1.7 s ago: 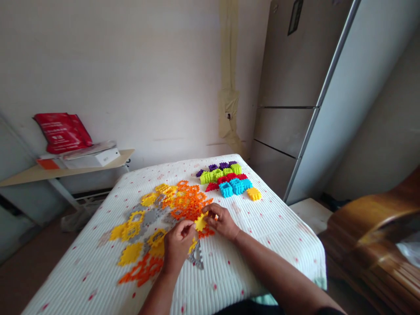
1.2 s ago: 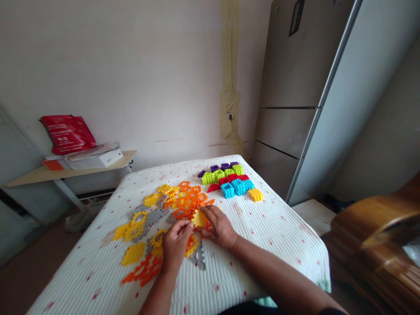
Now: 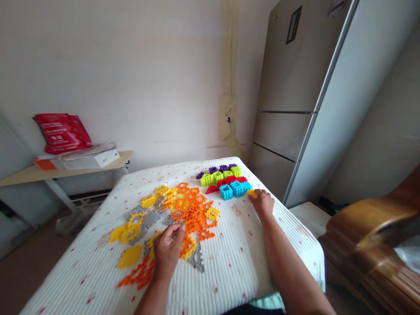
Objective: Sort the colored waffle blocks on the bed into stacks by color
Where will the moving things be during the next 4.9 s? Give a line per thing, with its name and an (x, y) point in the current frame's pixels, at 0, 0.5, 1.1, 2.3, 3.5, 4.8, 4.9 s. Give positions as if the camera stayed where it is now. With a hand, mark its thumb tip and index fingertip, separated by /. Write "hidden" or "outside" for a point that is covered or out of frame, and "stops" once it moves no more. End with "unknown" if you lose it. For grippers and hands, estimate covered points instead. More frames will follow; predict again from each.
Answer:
solid yellow waffle tile: (131, 256) (131, 256) (131, 257) (194, 218) (253, 191) (250, 194) (250, 194)
left hand: (183, 228)/(182, 230) (160, 233)/(163, 235) (134, 263)/(130, 256) (186, 218)/(191, 224) (174, 229)/(178, 227) (147, 232)/(153, 229) (122, 241)/(130, 237)
right hand: (251, 195)/(254, 192) (249, 193)/(255, 189) (245, 192)/(245, 189) (196, 232)/(198, 213) (254, 193)/(257, 190) (255, 189)/(255, 187) (256, 189)/(254, 187)

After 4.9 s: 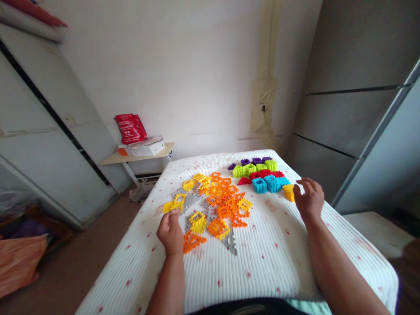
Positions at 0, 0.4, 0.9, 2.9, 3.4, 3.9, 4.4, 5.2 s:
solid yellow waffle tile: (188, 186) (188, 186) (188, 186) (188, 186) (188, 186) (189, 184) (201, 194) (215, 197)
left hand: (173, 213)/(178, 211) (155, 219)/(161, 216) (156, 218)/(163, 216) (175, 200)/(177, 198) (188, 191)/(190, 189) (186, 189)/(189, 190) (194, 197)/(194, 194) (214, 204)/(209, 194)
right hand: (297, 186)/(295, 183) (296, 185)/(293, 184) (296, 185)/(293, 184) (309, 187)/(309, 182) unknown

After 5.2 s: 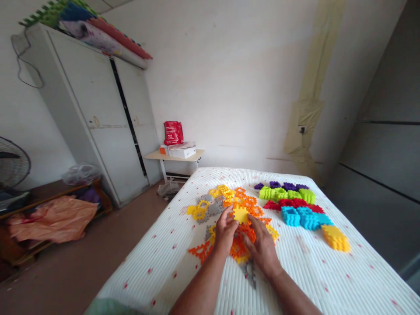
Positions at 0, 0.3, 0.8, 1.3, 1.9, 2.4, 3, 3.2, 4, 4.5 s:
solid yellow waffle tile: (241, 214) (240, 219) (244, 223) (286, 210) (339, 230) (339, 230) (337, 230) (332, 232) stops
left hand: (238, 221)/(234, 209) (235, 217)/(235, 214) (241, 222)/(239, 224) (235, 219)/(233, 218) (233, 218)/(232, 218) (233, 218)/(232, 218) (227, 215)/(226, 216) (193, 207)/(193, 206) (186, 212)/(186, 210) (193, 208)/(191, 207)
right hand: (244, 233)/(247, 216) (245, 234)/(247, 219) (245, 233)/(249, 217) (282, 219)/(288, 207) (336, 232)/(343, 227) (333, 232)/(341, 228) (332, 232)/(341, 227) (334, 227)/(345, 223) (333, 228)/(338, 222) (313, 225)/(314, 218)

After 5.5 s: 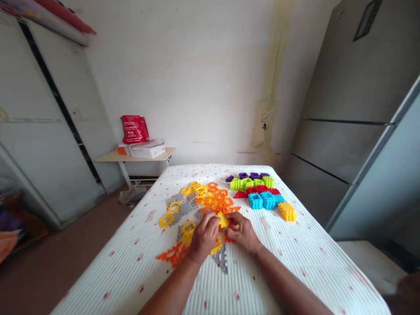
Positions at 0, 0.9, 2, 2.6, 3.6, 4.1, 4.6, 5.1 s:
solid yellow waffle tile: (222, 220) (287, 207) stops
yellow square waffle frame: (239, 219) (239, 219) (239, 219) (239, 219) (262, 221) (265, 218) (274, 215) (273, 216)
left hand: (215, 223)/(221, 221) (207, 220)/(213, 218) (209, 230)/(213, 233) (200, 229)/(210, 225) (204, 224)/(209, 224) stops
right hand: (226, 229)/(226, 219) (287, 208)/(290, 204) (289, 202)/(290, 199) (260, 211)/(259, 209) (266, 214)/(264, 211) (270, 224)/(269, 218) (275, 220)/(276, 219) (274, 220)/(274, 219)

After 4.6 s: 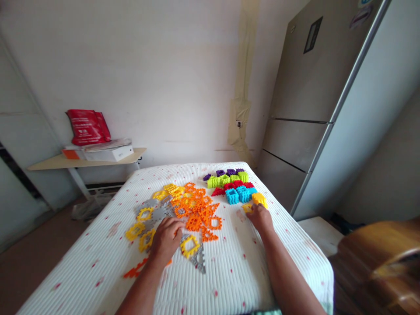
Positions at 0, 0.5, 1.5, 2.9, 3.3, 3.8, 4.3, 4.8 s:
bunch of yellow waffle frames: (170, 191) (170, 191) (176, 192) (179, 200) (183, 217) (181, 220) stops
yellow square waffle frame: hidden hidden hidden (162, 192) (162, 192) (164, 194) (175, 189) (183, 201)
left hand: (178, 228)/(184, 228) (177, 229)/(184, 229) (181, 197)/(178, 186) (172, 205)/(186, 196) (183, 229)/(189, 213) (165, 190)/(162, 188) (177, 189)/(178, 185) (190, 190)/(187, 190)
right hand: (248, 212)/(250, 211) (248, 212)/(248, 211) (225, 217)/(225, 222) stops

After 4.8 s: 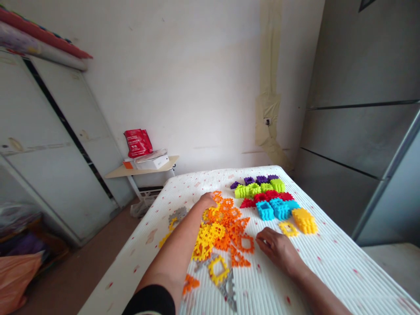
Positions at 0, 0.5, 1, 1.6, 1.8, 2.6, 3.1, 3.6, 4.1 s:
yellow square waffle frame: (211, 211) (213, 206) (215, 220) (200, 233) (206, 232) (225, 242) (239, 235) (286, 226) (286, 227)
left hand: (217, 200)/(215, 198) (214, 204)/(214, 196) (210, 218)/(214, 208) (196, 229)/(197, 221) (202, 231)/(199, 219) (221, 239)/(218, 240) (219, 239)/(217, 237) (207, 238)/(206, 236) (196, 233)/(196, 232)
right hand: (258, 238)/(257, 245) (259, 237)/(257, 243) (259, 239)/(257, 244) (243, 241)/(242, 242) (221, 247)/(223, 232) (237, 253)/(233, 235) (244, 246)/(245, 232) (288, 233)/(290, 229) (288, 233)/(290, 229)

